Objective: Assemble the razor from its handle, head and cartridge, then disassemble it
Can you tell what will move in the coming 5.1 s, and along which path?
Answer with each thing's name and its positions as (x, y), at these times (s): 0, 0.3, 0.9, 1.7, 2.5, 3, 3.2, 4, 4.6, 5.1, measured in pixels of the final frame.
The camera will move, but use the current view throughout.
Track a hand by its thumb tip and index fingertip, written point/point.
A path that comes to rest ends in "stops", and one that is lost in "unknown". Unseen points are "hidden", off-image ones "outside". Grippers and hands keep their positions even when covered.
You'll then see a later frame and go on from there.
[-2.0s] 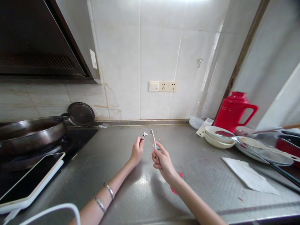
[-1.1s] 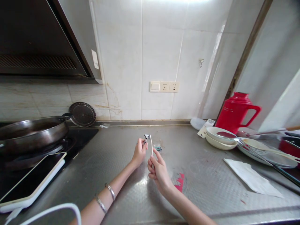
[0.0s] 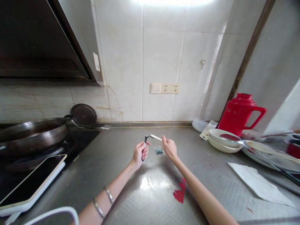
white toothbrush: (161, 140) (163, 139) (163, 142) (166, 141) (153, 151) (150, 155) (156, 150) (160, 149) stops
left hand: (147, 143)/(149, 145) (149, 144)/(151, 148) (152, 147)/(153, 151) (149, 143)/(151, 149) (153, 146)/(155, 146) (152, 146)/(154, 145) (152, 145)/(153, 146) (150, 145)/(152, 146) (152, 148)/(147, 157) (151, 148)/(146, 157)
right hand: (163, 137)/(165, 147) (164, 135)/(166, 146) (164, 137)/(166, 147) (167, 137)/(169, 147) (153, 155)/(152, 164) (152, 155)/(151, 164) (155, 153)/(153, 162) (159, 148)/(156, 151) (158, 140)/(165, 150) (159, 141)/(167, 150)

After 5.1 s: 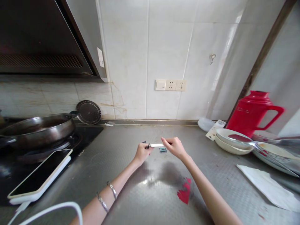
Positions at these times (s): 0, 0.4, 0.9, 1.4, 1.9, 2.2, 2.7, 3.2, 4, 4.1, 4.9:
white toothbrush: (164, 145) (165, 144) (168, 144) (164, 140) (163, 141) (164, 141) (165, 140) (163, 142) (162, 143) (164, 143) (159, 155)
left hand: (155, 146)/(150, 155) (155, 146)/(150, 155) (155, 146)/(149, 155) (154, 141)/(150, 149) (155, 141)/(153, 148) (155, 142)/(153, 148) (152, 140)/(150, 146) (154, 142)/(152, 148) (155, 142)/(153, 148) (155, 142)/(153, 147) (150, 137)/(148, 143)
right hand: (163, 139)/(172, 149) (165, 139)/(172, 148) (166, 139)/(171, 150) (165, 139)/(166, 148) (163, 141)/(165, 148) (164, 142)/(165, 148) (165, 141)/(164, 144) (164, 142)/(163, 145) (163, 143)/(163, 147) (164, 143)/(163, 146) (159, 152)/(160, 158)

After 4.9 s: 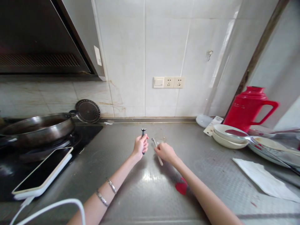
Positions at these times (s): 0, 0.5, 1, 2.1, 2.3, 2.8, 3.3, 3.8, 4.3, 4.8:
black and silver razor handle: (143, 140) (144, 141) (144, 141) (145, 142) (145, 142) (145, 143) (145, 142) (149, 141) (154, 144) (153, 145)
teal razor cartridge: hidden hidden hidden (161, 145) (161, 145) (162, 144) (158, 140) (156, 136) (155, 133) (153, 135)
left hand: (148, 134)/(147, 139) (149, 135)/(148, 140) (150, 136)/(148, 141) (150, 137)/(149, 142) (150, 137)/(149, 143) (150, 137)/(149, 142) (150, 137)/(149, 142) (152, 140)/(154, 140) (159, 147)/(156, 145) (157, 146)/(155, 145)
right hand: (157, 148)/(159, 153) (156, 151)/(157, 153) (156, 148)/(159, 151) (163, 144)/(162, 147) (163, 144)/(161, 146) (163, 143)/(162, 145) (160, 140)/(158, 141) (157, 139)/(155, 136) (158, 135)/(155, 132) (157, 136)/(153, 132)

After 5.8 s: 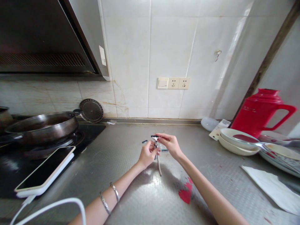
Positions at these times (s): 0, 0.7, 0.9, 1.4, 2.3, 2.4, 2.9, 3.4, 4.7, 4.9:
black and silver razor handle: (156, 147) (156, 145) (155, 144) (150, 143) (153, 152) stops
teal razor cartridge: (154, 136) (156, 135) (157, 133) (151, 129) (151, 144) stops
dark razor cartridge: (145, 142) (145, 142) (145, 142) (145, 142) (145, 142) (145, 142) (145, 142) (145, 141) (156, 142) (156, 143)
left hand: (161, 148)/(157, 147) (160, 147)/(155, 145) (158, 144)/(155, 143) (151, 138)/(152, 136) (139, 137)/(139, 134) (139, 137)/(139, 135) (141, 141)/(143, 141) (143, 142)/(143, 143) (153, 142)/(153, 144) (153, 143)/(153, 145)
right hand: (159, 138)/(156, 135) (160, 137)/(156, 134) (161, 137)/(158, 131) (154, 145)/(153, 148) (155, 154)/(157, 158) (155, 154)/(157, 158) (160, 149)/(161, 153) (170, 141)/(172, 147) (160, 143)/(158, 140) (160, 144)/(158, 143)

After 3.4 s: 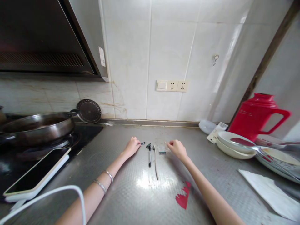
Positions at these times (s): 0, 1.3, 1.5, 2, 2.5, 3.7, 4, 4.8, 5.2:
black and silver razor handle: (150, 156) (150, 156) (150, 156) (150, 156) (150, 156) (150, 157) (151, 156) (161, 146) (188, 150)
teal razor cartridge: (148, 146) (148, 146) (148, 146) (148, 146) (148, 146) (149, 145) (149, 146) (157, 135) (177, 138)
dark razor cartridge: (142, 143) (153, 145) (153, 146) (156, 144) (162, 150) stops
left hand: (141, 144)/(141, 146) (150, 145)/(150, 147) (151, 146)/(151, 148) (150, 143)/(150, 146) (149, 142)/(149, 144) (151, 153)/(146, 158) (151, 157)/(149, 157) (160, 150)/(158, 151) (161, 158)/(158, 159)
right hand: (168, 143)/(169, 149) (158, 145)/(156, 143) (158, 147)/(156, 146) (161, 146)/(160, 146) (166, 149)/(166, 150) (167, 147)/(166, 148) (167, 147)/(166, 148) (157, 143)/(157, 146) (181, 145)/(180, 146)

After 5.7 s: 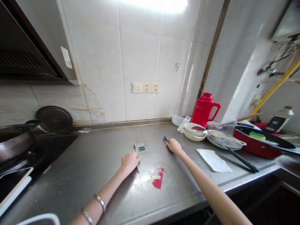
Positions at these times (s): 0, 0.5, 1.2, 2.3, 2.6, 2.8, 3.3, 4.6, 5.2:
white toothbrush: (137, 157) (143, 151) (169, 143) (178, 147) (178, 150) stops
dark razor cartridge: (142, 148) hidden hidden (142, 147) (145, 147) (149, 148) (156, 145) hidden (178, 144)
clear plastic cartridge case: (142, 148) hidden hidden (141, 147) (145, 147) (149, 148) (156, 145) hidden (178, 144)
left hand: (138, 157)/(136, 159) (143, 151)/(141, 154) (148, 151)/(146, 148) (140, 151)/(140, 143) (144, 151)/(144, 141) (149, 153)/(149, 142) (147, 153)/(146, 142) (117, 150)/(119, 146) (118, 152)/(119, 149)
right hand: (167, 142)/(168, 144) (154, 142)/(154, 144) (166, 138)/(167, 143) (173, 140)/(173, 140) (162, 146)/(158, 140) (156, 155)/(151, 143) (160, 150)/(156, 142) (160, 135)/(161, 136) (138, 149)/(137, 146)

